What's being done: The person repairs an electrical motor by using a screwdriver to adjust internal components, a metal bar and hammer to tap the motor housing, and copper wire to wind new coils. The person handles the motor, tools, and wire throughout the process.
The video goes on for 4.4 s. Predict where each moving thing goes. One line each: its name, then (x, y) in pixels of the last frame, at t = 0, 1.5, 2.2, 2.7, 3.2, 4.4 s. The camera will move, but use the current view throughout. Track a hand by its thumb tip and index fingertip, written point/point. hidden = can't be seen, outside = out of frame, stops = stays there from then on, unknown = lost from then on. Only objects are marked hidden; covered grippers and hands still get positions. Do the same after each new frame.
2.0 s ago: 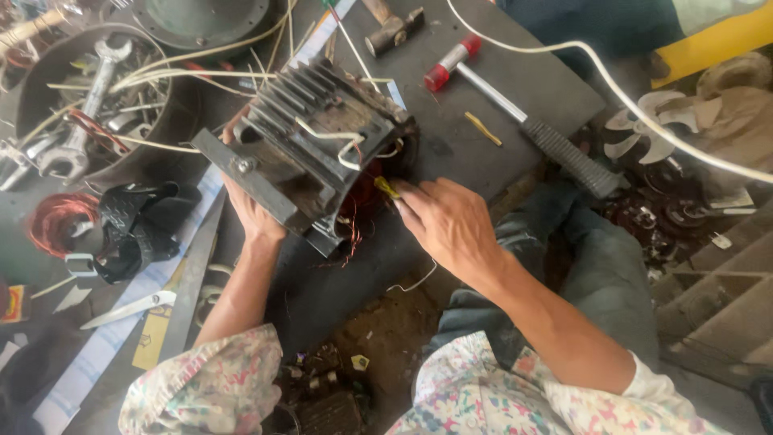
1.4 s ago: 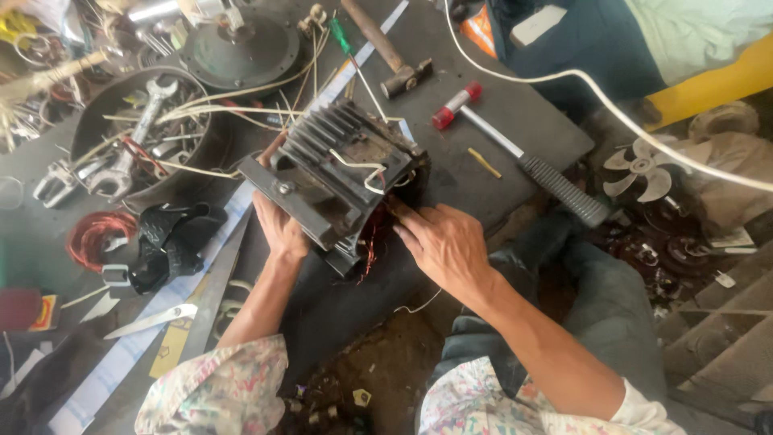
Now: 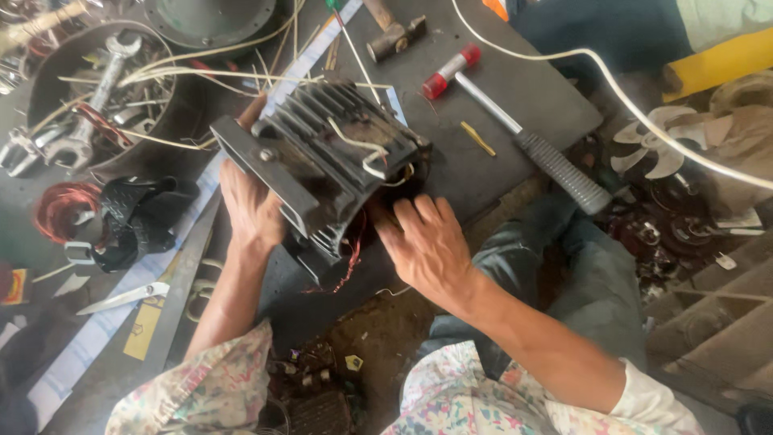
yellow-handled screwdriver: hidden (376, 212) (381, 206) (382, 206) (384, 214) (302, 174)
left hand: (295, 174)/(257, 106) (277, 168)/(251, 93) (288, 172)/(255, 105) (292, 162)/(251, 94) (286, 170)/(250, 99) (307, 183)/(229, 118)
right hand: (392, 237)/(379, 214) (388, 225)/(425, 167) (390, 231)/(387, 208) (396, 233)/(391, 208) (399, 239)/(390, 213) (280, 260)/(293, 191)

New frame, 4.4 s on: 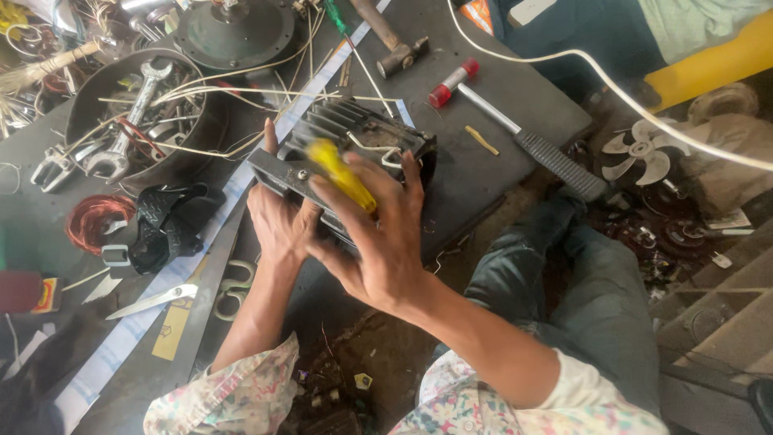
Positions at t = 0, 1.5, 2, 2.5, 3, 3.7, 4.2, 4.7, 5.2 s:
black finned electric motor housing: (344, 163) (391, 147) (383, 121) (391, 102) (358, 114) (398, 107) (403, 101) (406, 97) (406, 94)
yellow-handled screwdriver: (331, 164) (405, 182) (489, 74) (471, 50) outside (534, 171) (488, 200) (455, 170) (454, 167)
left hand: (329, 180)/(260, 124) (365, 180)/(311, 76) (340, 167)/(277, 99) (339, 158)/(304, 75) (311, 151)/(263, 67) (363, 183)/(298, 85) (395, 188)/(307, 81) stops
right hand: (308, 241)/(324, 178) (368, 234)/(392, 178) (439, 182)/(468, 90) (487, 114)/(471, 67) (437, 72)/(409, 16) (560, 204)/(553, 173) (489, 207)/(488, 185) (470, 186)/(463, 165) (469, 191)/(458, 167)

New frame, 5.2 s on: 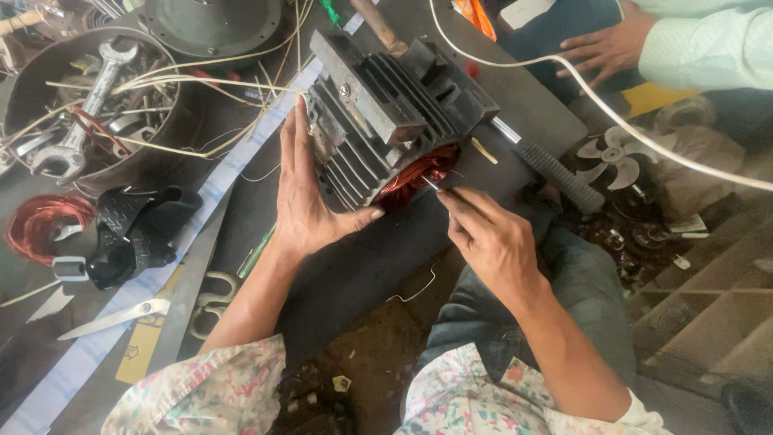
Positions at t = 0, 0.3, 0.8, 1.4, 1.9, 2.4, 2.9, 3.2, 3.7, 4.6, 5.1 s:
yellow-handled screwdriver: (440, 190) (431, 185) hidden hidden hidden (447, 200) (451, 210) (451, 206) (447, 204) (441, 192) (441, 194)
small yellowish wooden stick: (484, 150) (484, 150) (484, 150) (484, 150) (484, 150) (484, 150) (484, 150) (484, 150) (484, 150) (468, 182) (479, 186)
left hand: (384, 217)/(291, 105) (385, 213)/(292, 98) (384, 200)/(299, 91) (383, 195)/(307, 93) (382, 205)/(306, 95) (387, 208)/(308, 97) (385, 207)/(305, 94) (385, 208)/(302, 96) (386, 205)/(310, 95) (379, 208)/(315, 97) (382, 201)/(311, 94)
right hand: (454, 214)/(444, 190) (445, 220)/(436, 191) (439, 206)/(430, 181) (434, 201)/(429, 180) (437, 204)/(431, 176) (443, 210)/(438, 180) (454, 222)/(444, 194) (454, 215)/(445, 191) (449, 208)/(439, 181) (440, 198)/(422, 176) (439, 198)/(428, 175)

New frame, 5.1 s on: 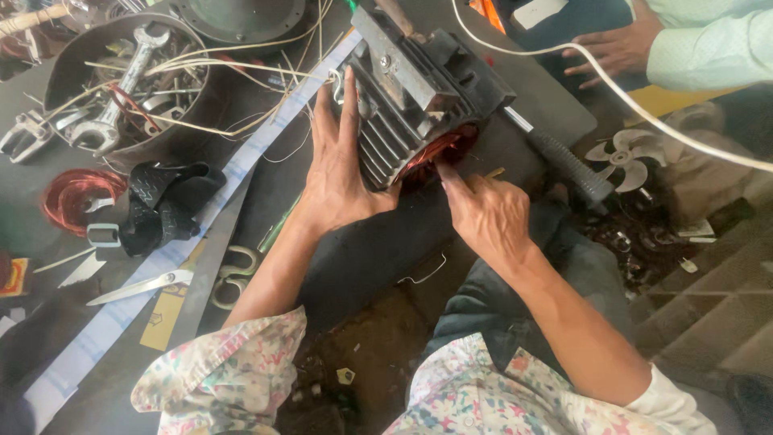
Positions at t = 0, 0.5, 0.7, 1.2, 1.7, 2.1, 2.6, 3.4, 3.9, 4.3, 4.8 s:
black finned electric motor housing: (425, 97) (423, 100) (425, 99) (423, 99) (425, 107) (424, 108) (425, 117) (413, 123) (404, 121) (401, 120) (383, 148)
yellow-handled screwdriver: (454, 178) (452, 173) (448, 166) (443, 163) (453, 167) (456, 165) (460, 186) (460, 180) (457, 157) (498, 232) (495, 196)
small yellowish wooden stick: (492, 175) (493, 178) (491, 177) (496, 176) (497, 182) (497, 187) (498, 193) hidden hidden hidden hidden
left hand: (397, 184)/(338, 74) (408, 200)/(340, 76) (399, 190)/(339, 74) (396, 190)/(341, 77) (395, 202)/(339, 84) (396, 197)/(339, 84) (396, 203)/(341, 92) (395, 210)/(331, 99) (400, 219)/(320, 98) (383, 233)/(313, 102) (372, 244)/(267, 144)
right hand: (452, 186)/(443, 162) (457, 204)/(461, 169) (456, 203)/(454, 170) (456, 198)/(449, 169) (464, 180)/(480, 159) (468, 187)/(483, 172) (456, 213)/(463, 194) (454, 214)/(452, 180) (472, 220)/(465, 188) (490, 255)/(485, 225) (487, 174)/(482, 142)

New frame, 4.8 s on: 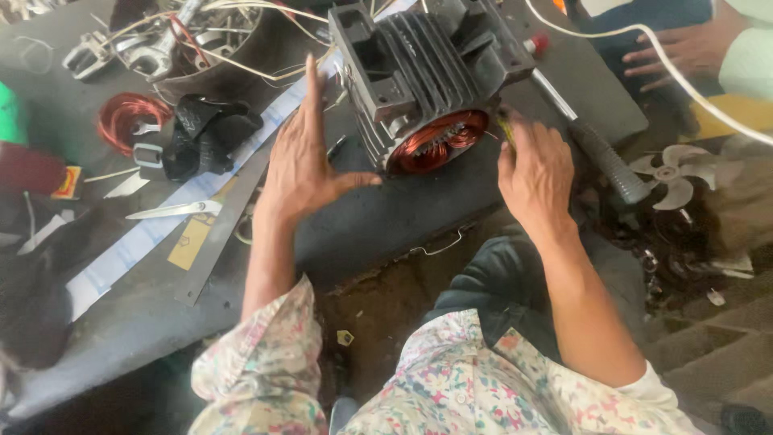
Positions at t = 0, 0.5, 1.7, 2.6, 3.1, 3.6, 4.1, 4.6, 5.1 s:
yellow-handled screwdriver: (505, 126) (489, 117) (458, 120) stops
red-tipped mallet with black grip: (574, 118) (574, 118) (543, 110) (597, 247) (612, 259) (564, 247) (499, 212) (508, 230) (547, 224)
long flat metal bar: (226, 224) (245, 193) (428, 251) (434, 221) (440, 208) (437, 205) (435, 211) (436, 214) (442, 224)
left hand: (382, 189)/(300, 62) (252, 248)/(218, 200) (446, 311)/(439, 291) (453, 235)/(448, 220) (453, 214)/(454, 195) (450, 211)/(453, 197) (446, 215)/(448, 200) (448, 220)/(447, 208) (462, 238)/(461, 223)
right hand: (507, 144)/(509, 109) (486, 132)/(491, 96) (545, 153)/(550, 119) (598, 277)/(600, 237) (609, 291)/(613, 252) (562, 260)/(555, 217) (528, 237)/(491, 192) (537, 257)/(500, 218) (562, 253)/(541, 207)

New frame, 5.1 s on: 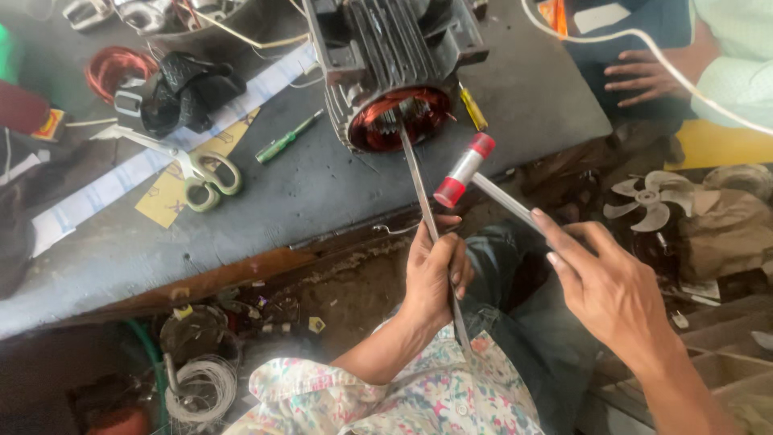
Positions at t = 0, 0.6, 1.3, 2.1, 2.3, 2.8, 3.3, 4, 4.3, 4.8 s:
red-tipped mallet with black grip: (541, 227) (512, 221) (552, 239) (532, 211) (509, 211) (548, 229) (557, 225) (508, 185) (505, 194) (557, 218)
long flat metal bar: (431, 227) (434, 232) (443, 236) (434, 219) (432, 221) (429, 217) (434, 215) (435, 203) (441, 215) (451, 241)
left hand: (456, 235)/(456, 220) (456, 237)/(458, 221) (478, 256)/(488, 255) (465, 234)/(477, 234) (466, 233)/(479, 233) (446, 227)/(472, 222) (454, 216)/(474, 207) (462, 227)/(471, 214) (465, 233)/(473, 222) (481, 268)/(486, 260)
right hand: (553, 257)/(537, 210) (539, 252)/(513, 208) (560, 267)/(550, 221) (531, 234)/(519, 192) (531, 246)/(510, 197) (554, 253)/(543, 207) (558, 252)/(552, 201) (542, 231)/(509, 180) (531, 230)/(494, 176) (569, 254)/(550, 200)

